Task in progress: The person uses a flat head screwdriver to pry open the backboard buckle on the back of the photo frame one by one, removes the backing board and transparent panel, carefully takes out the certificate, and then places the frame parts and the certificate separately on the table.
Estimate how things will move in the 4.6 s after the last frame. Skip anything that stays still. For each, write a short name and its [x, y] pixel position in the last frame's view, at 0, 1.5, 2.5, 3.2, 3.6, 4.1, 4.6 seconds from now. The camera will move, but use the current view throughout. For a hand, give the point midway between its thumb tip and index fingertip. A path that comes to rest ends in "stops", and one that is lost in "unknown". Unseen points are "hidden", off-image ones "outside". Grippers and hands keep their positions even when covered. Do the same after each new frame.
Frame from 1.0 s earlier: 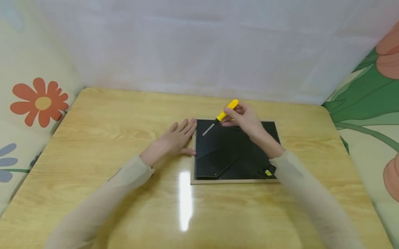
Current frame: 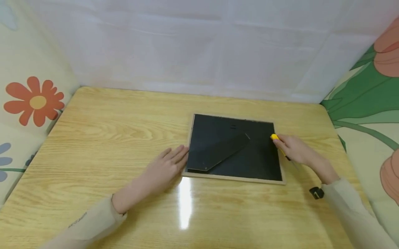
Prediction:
yellow-handled screwdriver: [284, 152] [279, 173] [231, 127] [225, 131] [223, 129] [223, 128] [211, 124]
left hand: [172, 160] [181, 137] unknown
right hand: [261, 144] [260, 159] [222, 126] [215, 129] [214, 127] [213, 125] [197, 123]

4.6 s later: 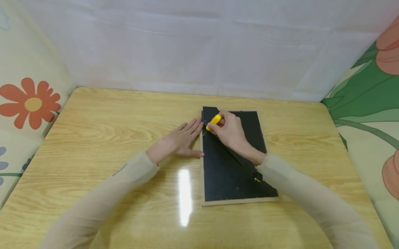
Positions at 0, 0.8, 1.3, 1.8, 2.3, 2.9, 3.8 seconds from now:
yellow-handled screwdriver: [212, 124] [208, 123] [218, 125] [228, 143] [286, 155] [326, 202] [324, 203]
wooden photo frame with clear panel: [237, 155] [237, 155] [237, 155] [237, 155] [235, 156] [228, 156] [228, 156]
black backing board with stand: [237, 154] [237, 154] [237, 154] [237, 154] [235, 155] [229, 154] [229, 155]
left hand: [191, 138] [191, 138] [191, 138] [191, 138] [189, 137] [183, 137] [176, 123]
right hand: [198, 124] [194, 122] [205, 123] [219, 145] [271, 159] [311, 207] [309, 201]

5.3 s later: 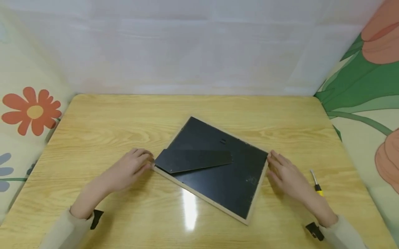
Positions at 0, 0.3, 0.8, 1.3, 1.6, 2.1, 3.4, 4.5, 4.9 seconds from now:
wooden photo frame with clear panel: [212, 166] [212, 166] [210, 169] [217, 179] [217, 181] stops
black backing board with stand: [212, 165] [212, 165] [210, 168] [217, 179] [217, 180] [218, 181] [218, 181] [226, 174] [225, 175]
left hand: [143, 161] [161, 132] [165, 137] [157, 168] [157, 172] stops
right hand: [253, 164] [246, 181] [245, 182] [250, 172] [251, 170] [251, 170] [215, 166] [223, 161] [238, 155]

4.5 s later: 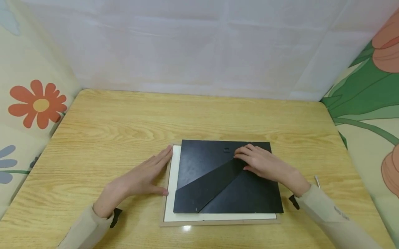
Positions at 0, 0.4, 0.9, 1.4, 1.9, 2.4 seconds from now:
black backing board with stand: [228, 176] [227, 176] [227, 177] [229, 179] [229, 178] [254, 151]
right hand: [225, 162] [240, 158] [256, 162] [257, 168] [261, 168] [275, 164]

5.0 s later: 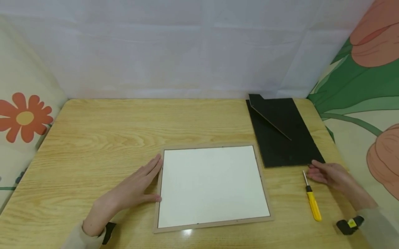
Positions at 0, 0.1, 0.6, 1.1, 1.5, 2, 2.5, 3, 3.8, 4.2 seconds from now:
paper certificate: [212, 185] [212, 185] [212, 185] [212, 185] [212, 185] [212, 185] [212, 185] [214, 185] [203, 175] hidden
right hand: [295, 162] [295, 162] [296, 163] [245, 156] [157, 196] [153, 203] [153, 201] [160, 182] [164, 172] unknown

